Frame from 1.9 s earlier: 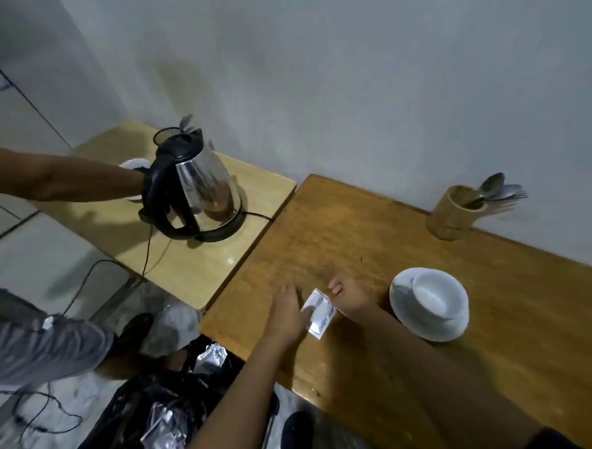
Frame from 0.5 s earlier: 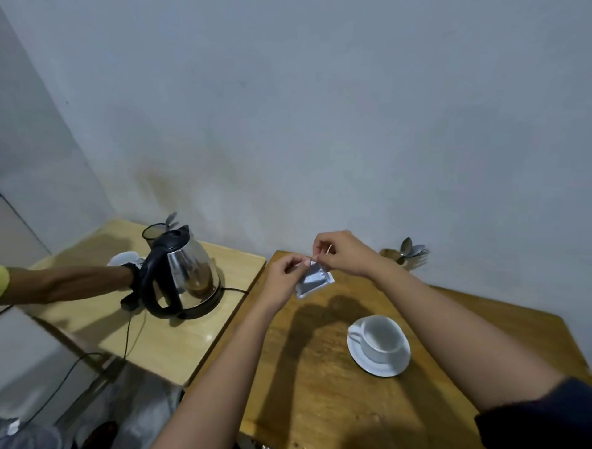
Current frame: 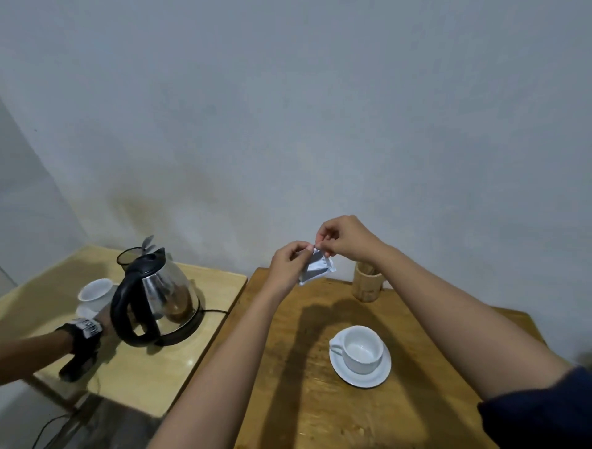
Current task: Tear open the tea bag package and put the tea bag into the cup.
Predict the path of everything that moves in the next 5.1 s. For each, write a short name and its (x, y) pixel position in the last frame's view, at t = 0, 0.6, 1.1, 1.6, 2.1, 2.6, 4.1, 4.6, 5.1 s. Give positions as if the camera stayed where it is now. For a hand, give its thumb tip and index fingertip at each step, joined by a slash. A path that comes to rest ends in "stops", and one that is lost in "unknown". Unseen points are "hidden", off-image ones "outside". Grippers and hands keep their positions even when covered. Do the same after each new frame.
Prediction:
silver foil sachet: (316, 266) (291, 275) (227, 278) (222, 311) (231, 317) (293, 290) (368, 336) stops
narrow silver foil strip: hidden hidden (279, 301) (277, 370) (279, 386) (283, 378) stops
left hand: (312, 247)/(318, 252) (283, 258)/(290, 263) (214, 261)/(221, 265) (210, 297)/(216, 296) (221, 302)/(225, 303) (285, 278)/(287, 276) (351, 331)/(357, 334) (350, 336)/(355, 339) (354, 331)/(353, 337)
right hand: (320, 245)/(319, 246) (294, 263)/(288, 266) (274, 293)/(275, 297) (288, 358)/(281, 357) (284, 374)/(278, 373) (289, 310)/(292, 304) (368, 320)/(366, 323) (373, 322)/(370, 326) (374, 328)/(376, 333)

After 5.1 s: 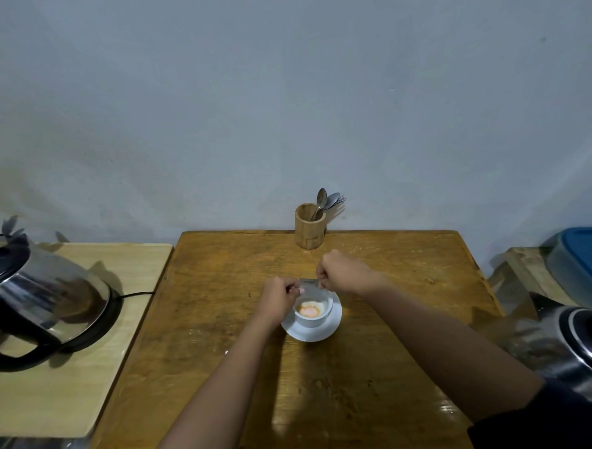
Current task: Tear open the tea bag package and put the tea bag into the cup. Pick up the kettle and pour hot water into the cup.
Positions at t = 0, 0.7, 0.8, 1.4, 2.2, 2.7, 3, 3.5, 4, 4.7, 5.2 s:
silver foil sachet: (313, 291) (305, 288) (305, 288) (305, 287) (304, 289) (234, 338) (234, 356) (233, 357) (233, 355) stops
steel electric kettle with black handle: (546, 352) (546, 352) (546, 352) (546, 352) (546, 352) (546, 352) (546, 352) (546, 352) (546, 352) (550, 375) (548, 367)
left hand: (301, 289)/(300, 297) (299, 288)/(302, 293) (301, 287)/(304, 289) (299, 289)/(301, 294) (292, 290)/(293, 295) (222, 345)/(225, 339) (217, 363)/(227, 357) (220, 366)/(222, 349) (241, 328)/(242, 318) (283, 299)/(286, 300) (284, 298)/(286, 302)
right hand: (322, 283)/(325, 289) (310, 282)/(318, 283) (314, 283)/(319, 285) (312, 285)/(316, 286) (312, 287)/(308, 288) (243, 336)/(246, 320) (249, 353)/(244, 342) (242, 361)/(242, 348) (286, 300)/(284, 291) outside outside

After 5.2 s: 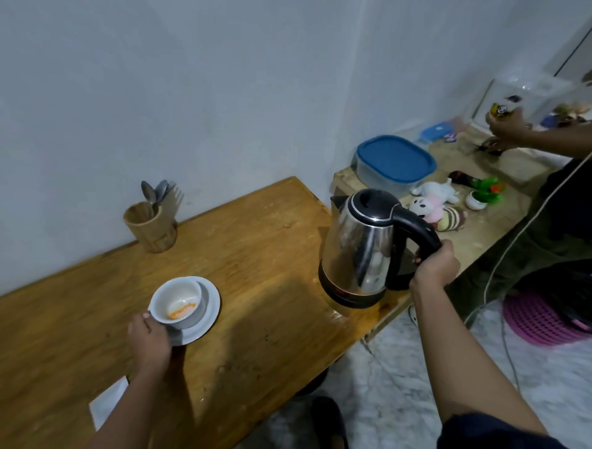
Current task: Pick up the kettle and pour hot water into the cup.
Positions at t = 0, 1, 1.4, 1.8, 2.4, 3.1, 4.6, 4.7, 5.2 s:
steel electric kettle with black handle: (364, 248) (245, 241) (226, 245) (224, 240) (222, 233) (217, 232) (214, 223) stops
right hand: (438, 243)/(423, 245) (233, 168)/(245, 187) (172, 191)/(192, 207) (160, 194)/(181, 207) (154, 191)/(177, 202) (142, 191)/(166, 203) (130, 190)/(155, 200) (130, 190)/(157, 201) (133, 192)/(160, 203)

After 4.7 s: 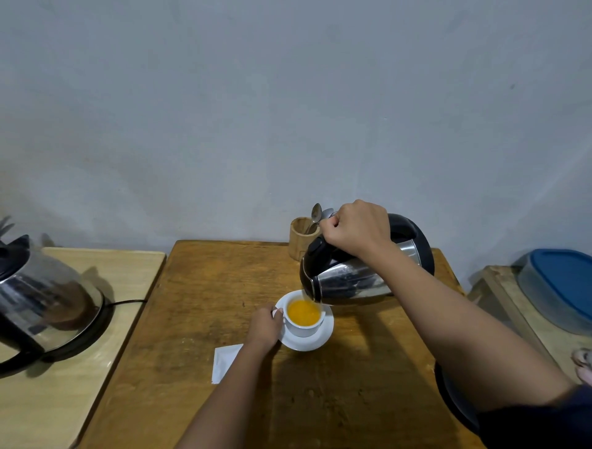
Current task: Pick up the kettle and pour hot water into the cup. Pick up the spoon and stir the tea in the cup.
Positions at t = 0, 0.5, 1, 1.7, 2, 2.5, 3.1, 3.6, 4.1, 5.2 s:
steel electric kettle with black handle: (364, 265) (364, 268) (362, 270) (363, 268) (365, 266) (366, 293) (483, 334) (511, 370) (518, 379) (521, 381)
right hand: (332, 217)/(350, 234) (335, 220)/(352, 237) (331, 222)/(347, 240) (327, 221)/(344, 237) (326, 220)/(346, 236) (375, 229)/(385, 253) outside/(580, 354) outside outside outside

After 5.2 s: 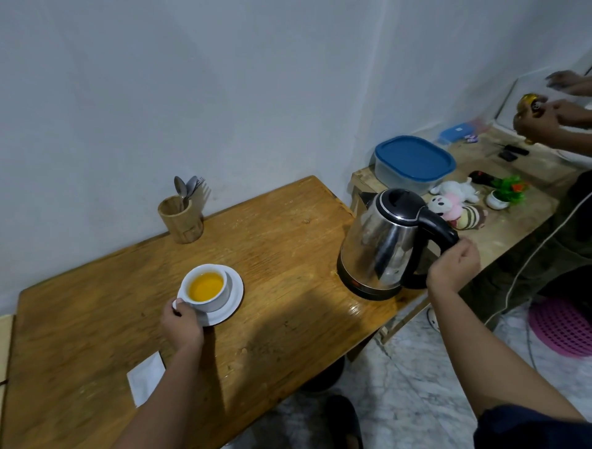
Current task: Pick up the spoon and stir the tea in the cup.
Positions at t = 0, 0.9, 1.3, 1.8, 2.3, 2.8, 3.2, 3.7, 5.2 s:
steel electric kettle with black handle: (384, 245) (372, 222) stops
metal spoon: (181, 193) (181, 193) (178, 189) (178, 191) (152, 172) (196, 254) (208, 268) (196, 270) (204, 269)
left hand: (178, 301)/(181, 298) (176, 298)/(182, 295) (178, 300)/(182, 293) (182, 300)/(185, 292) (179, 295)/(186, 290) (179, 296)/(186, 294) (179, 295)/(187, 293) (181, 296)/(187, 293) (184, 298)/(195, 292)
right hand: (465, 242)/(439, 245) (197, 205)/(194, 212) (178, 199)/(178, 201) (182, 200)/(177, 203) (149, 171)/(154, 175) (204, 245)/(207, 246) (209, 250)/(209, 257) (189, 261)/(188, 266) (194, 259)/(194, 265)

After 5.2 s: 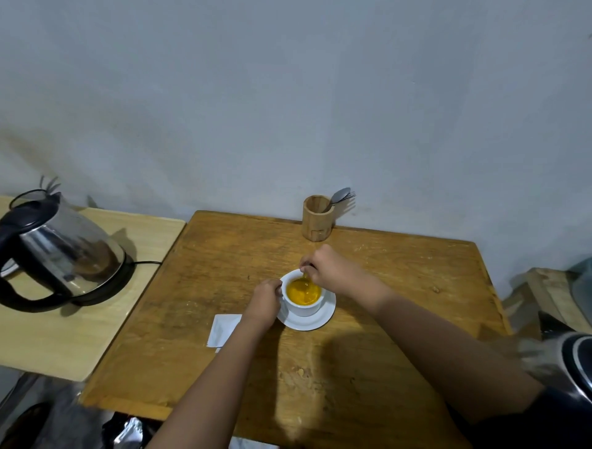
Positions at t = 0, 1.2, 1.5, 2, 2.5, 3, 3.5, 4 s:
metal spoon: (306, 280) (298, 282) (308, 277) (298, 279) (299, 268) (313, 250) (364, 297) (355, 308)
left hand: (277, 291)/(289, 291) (276, 289)/(286, 293) (277, 287)/(285, 284) (273, 288)/(280, 284) (272, 287)/(280, 285) (272, 288)/(280, 286) (270, 287)/(276, 281) (270, 287)/(275, 280)
right hand: (303, 265)/(300, 270) (297, 269)/(294, 274) (306, 264)/(304, 267) (300, 268)/(297, 274) (309, 260)/(304, 266) (336, 237)/(332, 240) (382, 315)/(379, 307) (357, 340)/(358, 334)

